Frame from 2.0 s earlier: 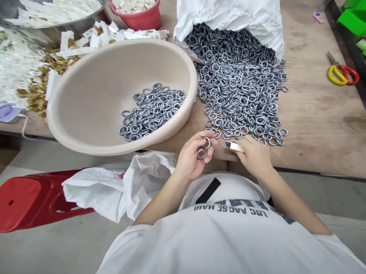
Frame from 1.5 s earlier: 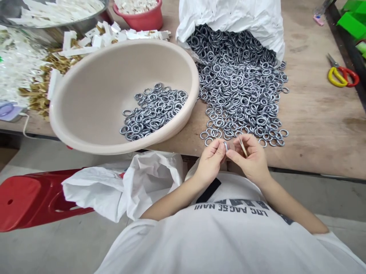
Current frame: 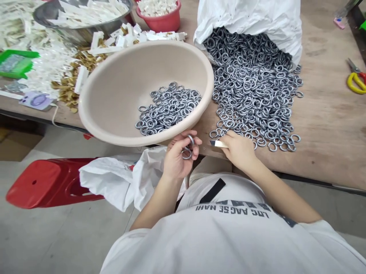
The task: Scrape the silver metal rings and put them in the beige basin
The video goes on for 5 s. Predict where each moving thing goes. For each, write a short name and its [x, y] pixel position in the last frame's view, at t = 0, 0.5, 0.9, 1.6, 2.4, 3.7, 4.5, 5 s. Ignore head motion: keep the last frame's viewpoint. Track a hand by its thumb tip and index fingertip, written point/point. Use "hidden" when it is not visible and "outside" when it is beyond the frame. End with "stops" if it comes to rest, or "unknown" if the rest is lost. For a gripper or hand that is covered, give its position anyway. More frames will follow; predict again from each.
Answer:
small scraping knife with pale handle: [219, 144] [243, 151] [240, 150] [233, 161] hidden [251, 145] [247, 156] [241, 161]
first handful of silver rings: [188, 148] [229, 147] [234, 151] [229, 153] [227, 161] [221, 148] [232, 153] [237, 154]
left hand: [191, 137]/[194, 134] [231, 143]/[232, 147] [233, 145]/[231, 158] [227, 140]/[229, 159] [226, 145]/[226, 163] [232, 145]/[230, 143] [233, 142]/[233, 154] [235, 143]/[237, 156]
right hand: [223, 145]/[221, 144] [235, 151]/[235, 150] [231, 158]/[233, 149] [228, 165]/[237, 166] [239, 144]/[241, 153] [234, 147]/[235, 148] [238, 160]/[240, 156] [237, 165]/[243, 169]

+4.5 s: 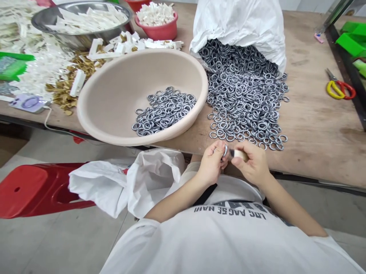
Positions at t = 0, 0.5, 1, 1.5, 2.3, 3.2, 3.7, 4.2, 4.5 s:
small scraping knife with pale handle: [238, 154] [232, 158] [231, 163] [230, 160] [214, 135] [240, 137] [242, 146] [233, 153] [232, 154]
first handful of silver rings: [225, 151] [228, 152] [228, 156] [226, 156] [197, 159] [226, 144] [225, 151] [225, 152] [220, 151]
left hand: [225, 141]/[226, 152] [227, 141]/[229, 154] [226, 145]/[228, 157] [226, 148]/[227, 158] [197, 147]/[204, 151] [226, 142]/[224, 151] [228, 138]/[227, 152] [228, 140]/[226, 152] [222, 138]/[221, 151]
right hand: [229, 157]/[233, 154] [229, 162]/[235, 166] [227, 166]/[234, 171] [228, 160]/[233, 166] [213, 136]/[214, 134] [226, 146]/[229, 141] [234, 147]/[237, 149] [228, 155]/[236, 159] [228, 156]/[236, 161]

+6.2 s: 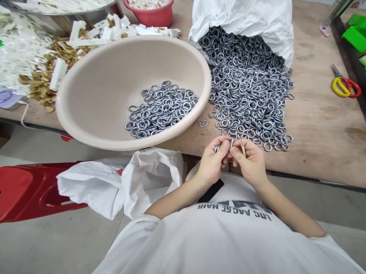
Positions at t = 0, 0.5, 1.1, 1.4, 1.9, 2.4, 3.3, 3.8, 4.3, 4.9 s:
small scraping knife with pale handle: [243, 148] [249, 144] [238, 159] [236, 159] [233, 136] [238, 141] [259, 145] [243, 158] [229, 132] [239, 140]
first handful of silver rings: [220, 148] [238, 156] [229, 156] [228, 157] [217, 161] [210, 148] [242, 161] [235, 160] [213, 163] [213, 148]
left hand: [229, 141]/[230, 143] [237, 148]/[234, 157] [232, 144]/[230, 156] [232, 144]/[230, 157] [221, 150]/[222, 161] [223, 146]/[221, 144] [246, 147]/[242, 159] [238, 145]/[235, 156] [218, 150]/[222, 156] [218, 144]/[220, 143]
right hand: [230, 149]/[231, 149] [243, 148]/[239, 147] [234, 164]/[239, 167] [233, 164]/[238, 168] [229, 138]/[232, 136] [230, 141]/[230, 147] [249, 146]/[248, 150] [238, 162]/[246, 168] [222, 137]/[225, 131] [229, 140]/[230, 147]

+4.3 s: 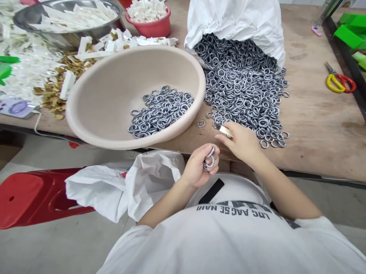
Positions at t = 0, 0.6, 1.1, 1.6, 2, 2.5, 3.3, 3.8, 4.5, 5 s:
small scraping knife with pale handle: [225, 131] [234, 137] [241, 146] [237, 153] [235, 155] [247, 132] [237, 143] [248, 146] [241, 157] [243, 144]
first handful of silver rings: [209, 159] [210, 146] [226, 152] [227, 154] [226, 155] [227, 164] [222, 148] [230, 156] [229, 158] [228, 155]
left hand: [214, 147]/[217, 153] [214, 142]/[217, 141] [231, 144]/[231, 150] [231, 142]/[230, 152] [231, 145]/[228, 155] [231, 152]/[228, 163] [224, 140]/[228, 141] [236, 148]/[235, 154] [235, 148]/[232, 156] [232, 149]/[231, 155]
right hand: [218, 136]/[221, 130] [224, 138]/[226, 145] [232, 150]/[231, 142] [234, 158]/[237, 157] [232, 159]/[237, 160] [241, 134]/[241, 138] [226, 147]/[227, 147] [236, 149]/[236, 146] [236, 161]/[250, 168] [237, 148]/[236, 145]

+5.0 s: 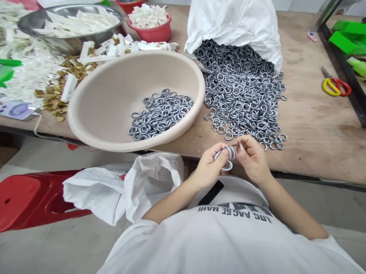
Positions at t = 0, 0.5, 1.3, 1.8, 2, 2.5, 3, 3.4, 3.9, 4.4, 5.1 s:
small scraping knife with pale handle: [241, 147] [162, 90] [248, 132] [250, 138] [255, 137] [243, 140] [245, 141] [236, 152] [234, 151] [241, 145] [249, 137]
second handful of silver rings: hidden hidden hidden [237, 134] [238, 138] [235, 138] [233, 149] [230, 144] [230, 144] [226, 140] [237, 143]
left hand: [231, 151]/[230, 158] [159, 103]/[156, 96] [218, 126]/[223, 123] [238, 130]/[235, 136] [238, 131]/[235, 139] [236, 134]/[235, 147] [233, 135]/[235, 149] [227, 131]/[229, 151] [228, 134]/[229, 154] [221, 129]/[230, 135] [234, 135]/[238, 138]
right hand: [236, 150]/[234, 147] [153, 95]/[155, 97] [241, 132]/[241, 129] [239, 137]/[241, 139] [239, 141]/[241, 141] [234, 143]/[234, 138] [235, 144]/[237, 141] [230, 157]/[240, 159] [232, 152]/[239, 158] [230, 147]/[237, 138] [240, 137]/[242, 135]

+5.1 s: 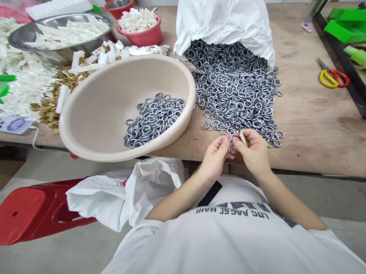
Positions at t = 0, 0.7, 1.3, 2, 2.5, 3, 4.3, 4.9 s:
small scraping knife with pale handle: [243, 138] [241, 144] [230, 154] [243, 137] hidden hidden hidden hidden
second handful of silver rings: [230, 145] [229, 149] [225, 146] [221, 145] [224, 140] [220, 143] stops
left hand: [227, 137]/[232, 139] [228, 141]/[228, 154] [222, 137]/[223, 150] [222, 138]/[223, 150] [224, 129]/[228, 133] [223, 132]/[225, 135] [227, 134]/[228, 137] [226, 135]/[226, 137]
right hand: [234, 138]/[236, 136] [232, 146]/[234, 145] [224, 158]/[234, 161] [240, 136]/[241, 143] [236, 137]/[235, 142] [240, 135]/[239, 141] [242, 137]/[239, 141] [242, 137]/[239, 142]

